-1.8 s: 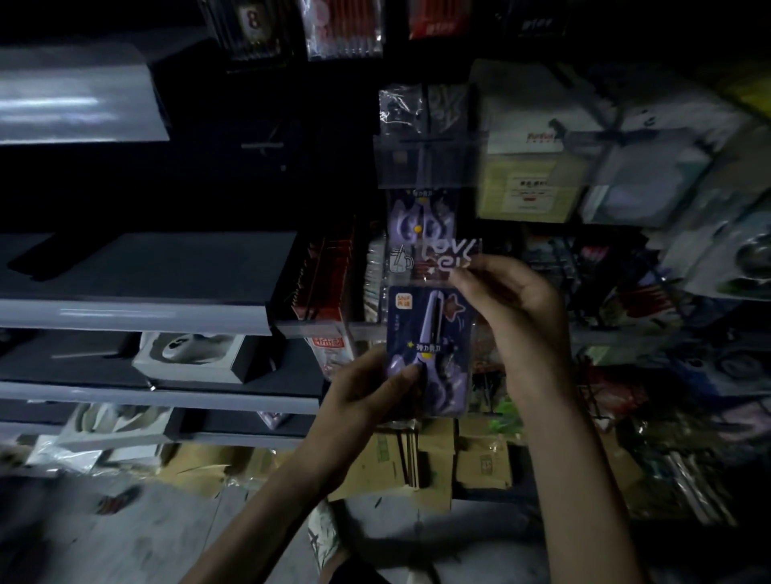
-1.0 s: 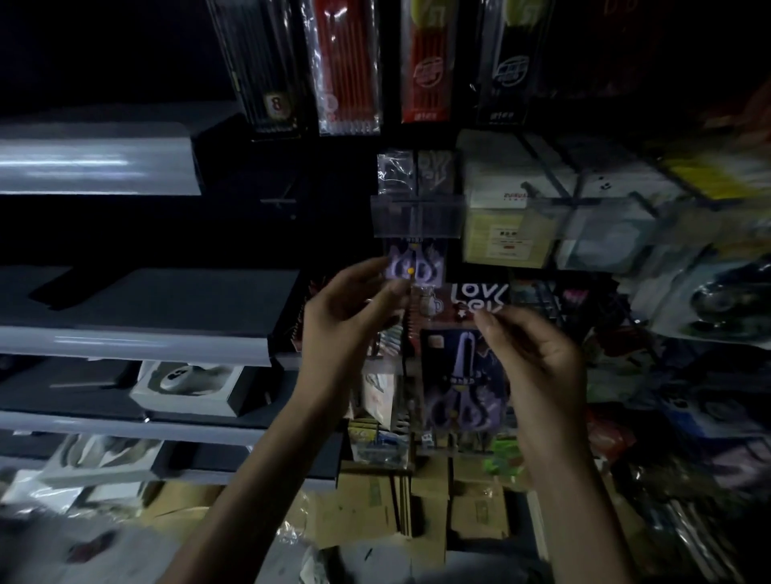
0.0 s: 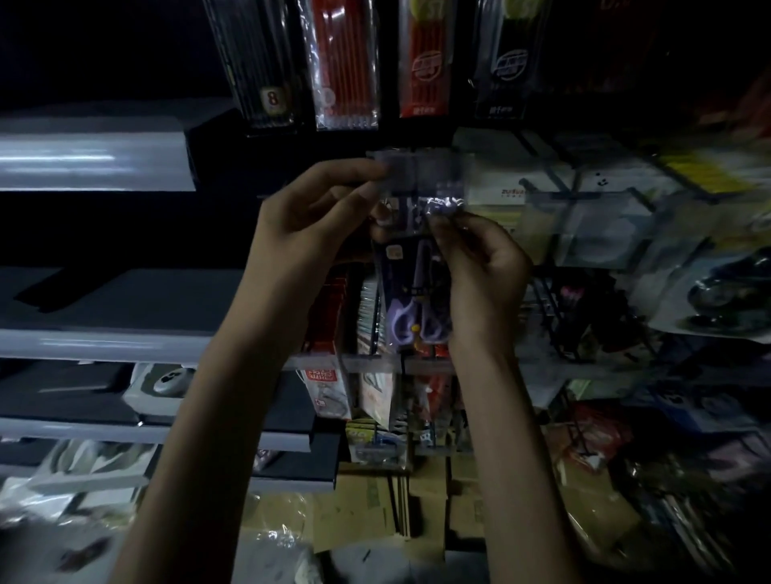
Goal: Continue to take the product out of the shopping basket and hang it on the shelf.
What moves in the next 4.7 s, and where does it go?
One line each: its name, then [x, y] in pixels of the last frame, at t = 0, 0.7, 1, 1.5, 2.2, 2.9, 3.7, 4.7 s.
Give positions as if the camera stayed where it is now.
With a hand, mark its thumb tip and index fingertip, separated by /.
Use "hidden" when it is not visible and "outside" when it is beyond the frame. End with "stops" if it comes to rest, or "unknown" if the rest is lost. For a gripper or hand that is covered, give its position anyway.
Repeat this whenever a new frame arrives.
purple scissors pack: [416, 275] [411, 261] [412, 265] [410, 257] [410, 253] [408, 226] stops
clear plastic price label holder: [419, 172] [420, 172] [417, 200] [415, 214] stops
left hand: [373, 192]/[386, 182] [363, 202]/[382, 188] [351, 236]/[377, 229] [377, 275]/[376, 258] [379, 291]/[374, 279] [380, 260]/[380, 255] [387, 277]/[384, 277] [392, 283]/[387, 257]
right hand: [439, 224]/[442, 224] [428, 220]/[437, 223] [433, 226]/[440, 225] [434, 220]/[442, 214] [437, 282]/[457, 258] [428, 249]/[442, 242] [426, 267]/[442, 265] [419, 290]/[444, 252]

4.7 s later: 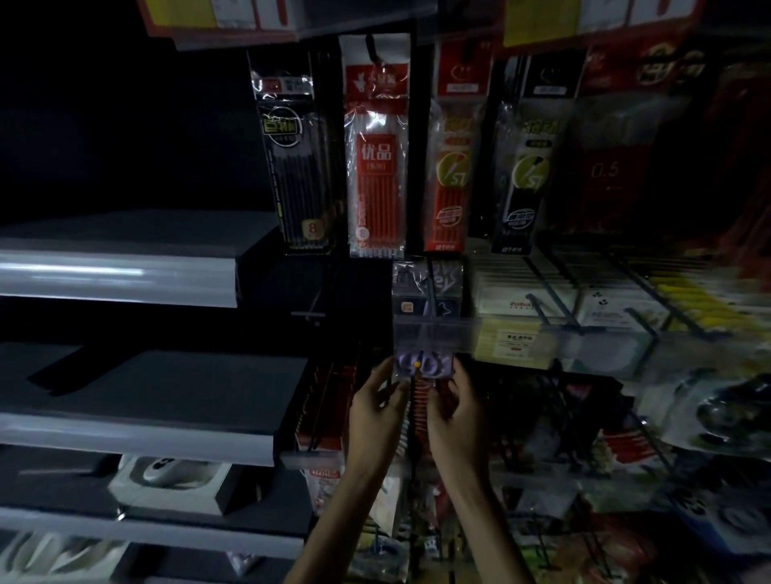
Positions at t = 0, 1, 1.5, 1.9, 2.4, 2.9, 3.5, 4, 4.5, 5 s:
purple scissors pack: [426, 325] [396, 353] hidden hidden hidden hidden hidden hidden hidden hidden
left hand: [405, 382]/[400, 355] outside/[227, 553] outside outside unknown
right hand: [431, 389]/[455, 353] [273, 533]/[275, 501] outside outside unknown

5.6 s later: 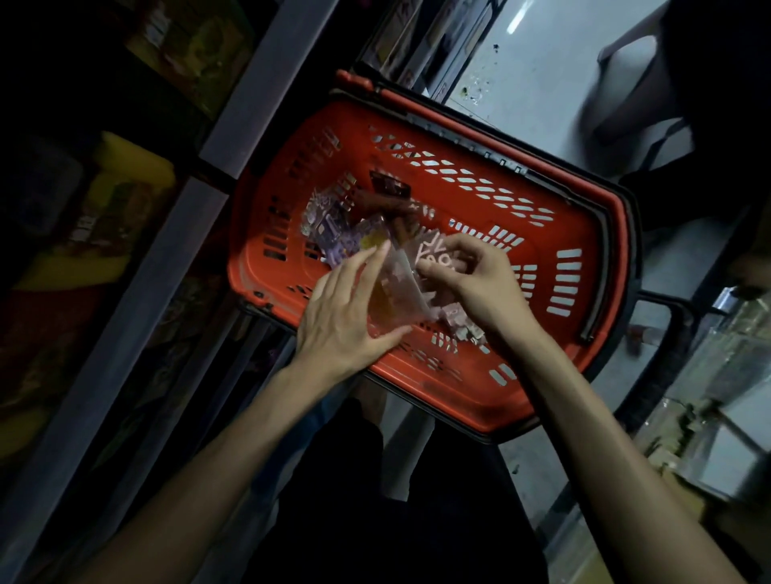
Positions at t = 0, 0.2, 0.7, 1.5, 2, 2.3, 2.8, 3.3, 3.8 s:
pink scissors pack: [407, 279] [395, 274] [363, 228] [372, 229] [379, 251] [340, 234] [361, 231] [359, 222] [536, 158]
purple scissors pack: hidden hidden hidden [430, 245] [412, 248] [377, 233] [432, 245] [528, 226] [741, 327]
left hand: [407, 325]/[377, 241] [374, 301]/[375, 255] [360, 255]/[364, 259] [359, 257]/[367, 221] [369, 267]/[378, 232] [366, 248]/[373, 236] [365, 250]/[366, 241] [365, 247]/[368, 242] [532, 137]/[556, 105]
right hand: [421, 267]/[429, 257] [417, 240]/[412, 246] [446, 275]/[459, 262] [439, 239]/[451, 228] [427, 235]/[399, 247] [426, 200]/[408, 218] [440, 230]/[454, 212] [564, 200]/[543, 193] outside

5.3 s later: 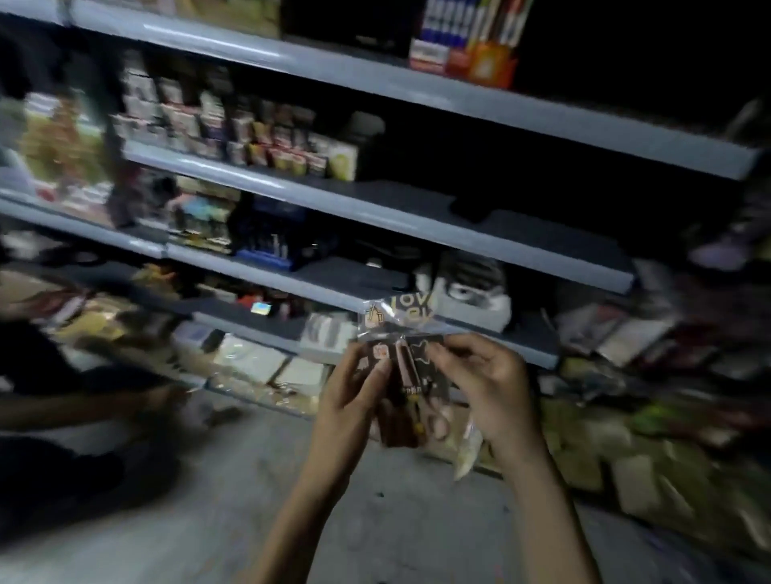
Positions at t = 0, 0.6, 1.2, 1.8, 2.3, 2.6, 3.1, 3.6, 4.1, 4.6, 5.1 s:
pink scissors pack: [406, 371] [713, 407] outside outside outside outside outside outside outside outside outside
purple scissors pack: [470, 446] outside outside outside outside outside outside outside outside outside outside
left hand: [390, 360]/[402, 355] [691, 364]/[702, 367] outside outside outside outside outside outside outside [766, 255]/[756, 236] [753, 261]/[756, 256]
right hand: [436, 348]/[434, 348] outside outside outside outside outside outside outside outside outside outside

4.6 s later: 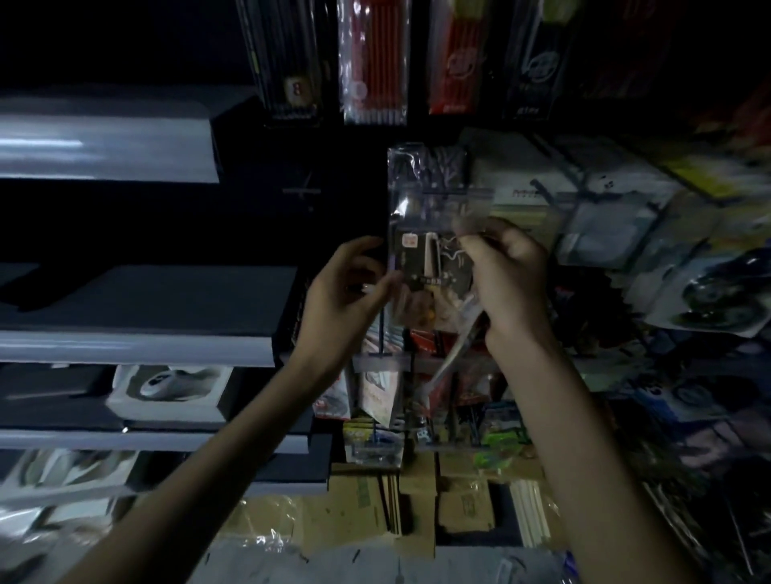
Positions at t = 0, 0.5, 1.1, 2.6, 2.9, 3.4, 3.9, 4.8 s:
pink scissors pack: [431, 263] [435, 264] [431, 248] [426, 226] [428, 227] [424, 221] [425, 221] [420, 229]
purple scissors pack: [455, 355] [505, 395] hidden [461, 356] [460, 363] [453, 363] [455, 363] [475, 384]
left hand: [395, 277]/[384, 248] [392, 288]/[396, 277] [398, 296]/[388, 253] [395, 297]/[396, 270] [394, 300]/[393, 270] [394, 289]/[392, 257] [394, 291]/[387, 263] [398, 297]/[382, 271]
right hand: [460, 222]/[460, 225] [462, 270]/[469, 257] [436, 276]/[456, 281] [431, 269]/[450, 267] [439, 275]/[445, 280] [434, 271]/[442, 251] [439, 268]/[441, 264] [482, 285]/[472, 285]

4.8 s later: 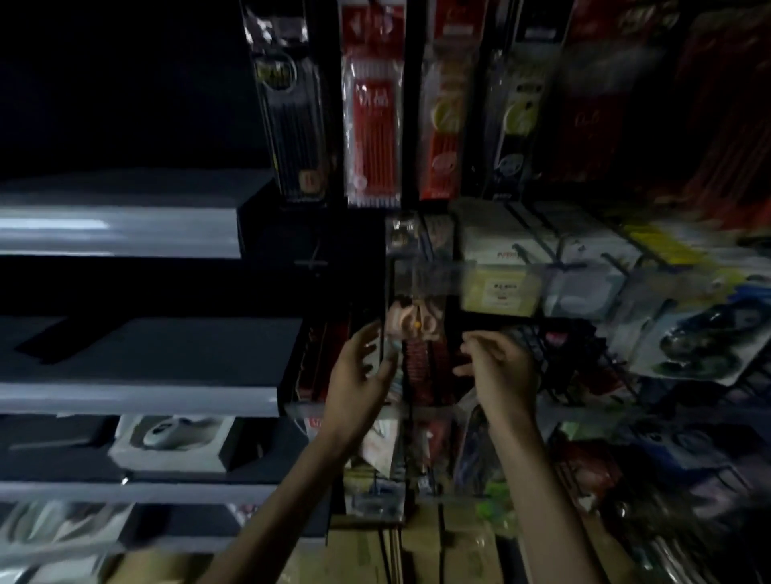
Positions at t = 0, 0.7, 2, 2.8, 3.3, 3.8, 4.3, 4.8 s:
purple scissors pack: [470, 434] [436, 422] [442, 386] [440, 342] [427, 330] stops
clear plastic price label holder: [434, 278] [434, 278] [434, 278] [441, 246] stops
left hand: [396, 350]/[381, 324] [390, 445]/[410, 419] [404, 336]/[399, 315] [402, 291]/[414, 261] [399, 292]/[411, 255] [399, 293]/[408, 255] stops
right hand: [473, 337]/[464, 338] [500, 367]/[466, 355] [467, 363]/[465, 356] [463, 305]/[458, 307] [452, 281]/[445, 284] [451, 280]/[444, 282] stops

